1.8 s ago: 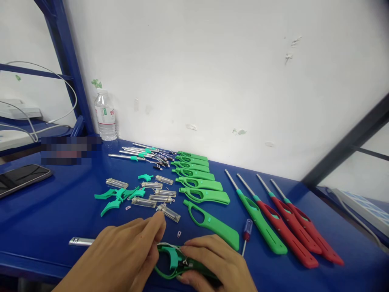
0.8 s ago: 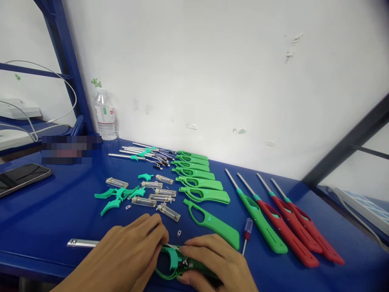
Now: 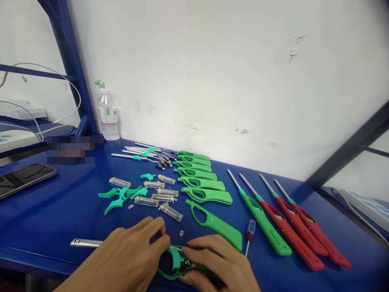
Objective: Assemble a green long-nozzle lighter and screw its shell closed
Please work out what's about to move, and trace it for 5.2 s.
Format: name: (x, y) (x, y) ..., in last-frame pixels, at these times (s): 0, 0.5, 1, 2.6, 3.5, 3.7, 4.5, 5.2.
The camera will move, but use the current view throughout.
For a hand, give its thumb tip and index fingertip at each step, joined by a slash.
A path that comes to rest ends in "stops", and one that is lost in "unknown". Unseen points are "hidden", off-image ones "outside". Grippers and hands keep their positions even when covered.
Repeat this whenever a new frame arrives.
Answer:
clear gas reservoir: (171, 213) (171, 213) (171, 213) (191, 202) (178, 217) (179, 214) (176, 219) (192, 217)
small metal valve lever: (182, 233) (182, 233) (182, 233) hidden (166, 209) (166, 211) (164, 224) (180, 214)
left hand: (142, 255)/(161, 257) (137, 249)/(169, 235) (146, 229)/(158, 245) (146, 211)/(151, 223) (157, 204)/(165, 213) (159, 206)/(164, 216) (159, 212)/(125, 241) (169, 212)/(179, 209)

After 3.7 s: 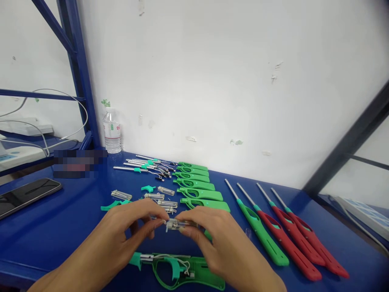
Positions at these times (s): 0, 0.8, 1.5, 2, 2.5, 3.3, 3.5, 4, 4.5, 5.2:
clear gas reservoir: (178, 225) (176, 229) (190, 227) (202, 235) (200, 243) (199, 243) (199, 243) (198, 244) (196, 245) (201, 238)
small metal valve lever: (167, 222) (165, 235) (180, 225) (192, 237) (190, 247) (189, 247) (189, 248) (187, 247) (187, 248) (188, 243)
left hand: (160, 217)/(165, 227) (160, 222)/(129, 251) (169, 223)/(178, 219) (179, 243)/(186, 257) (173, 238)/(186, 252) (174, 241)/(183, 256) (174, 242)/(183, 258) (174, 241)/(184, 256) (174, 240)/(185, 256) (176, 229)/(184, 245)
right hand: (182, 228)/(168, 225) (186, 227)/(168, 225) (194, 225)/(187, 240) (200, 216)/(217, 253) (193, 222)/(218, 256) (193, 220)/(218, 256) (192, 220)/(218, 255) (192, 220)/(215, 257) (190, 223)/(211, 259) (193, 242)/(191, 251)

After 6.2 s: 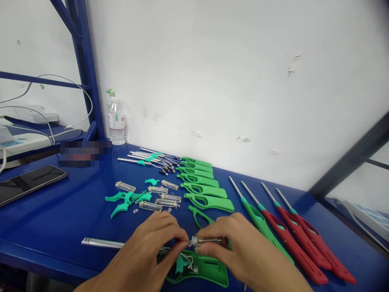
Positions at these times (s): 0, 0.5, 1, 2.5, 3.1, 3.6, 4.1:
left hand: (178, 229)/(188, 248) (178, 233)/(187, 250) (179, 232)/(188, 247) (177, 228)/(185, 243) (174, 228)/(182, 248) (174, 231)/(184, 253) (163, 231)/(176, 232)
right hand: (198, 246)/(193, 255) (196, 244)/(193, 252) (196, 245)/(192, 250) (195, 248)/(189, 252) (195, 248)/(188, 249) (191, 250)/(188, 250) (195, 264)/(189, 250)

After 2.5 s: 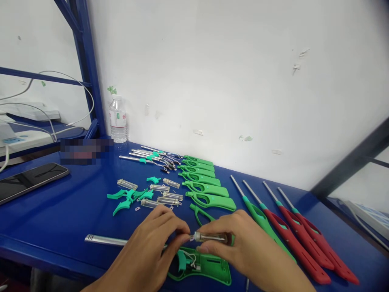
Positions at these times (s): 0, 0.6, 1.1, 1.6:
clear gas reservoir: (209, 238) (207, 237) (206, 240) (210, 245)
small metal valve lever: (192, 238) (190, 239) (189, 244) (193, 246)
left hand: (179, 226)/(187, 241) (176, 226)/(185, 246) (176, 229)/(186, 251) (165, 229)/(179, 230)
right hand: (197, 246)/(191, 250) (197, 246)/(190, 247) (193, 248)/(190, 248) (197, 262)/(191, 248)

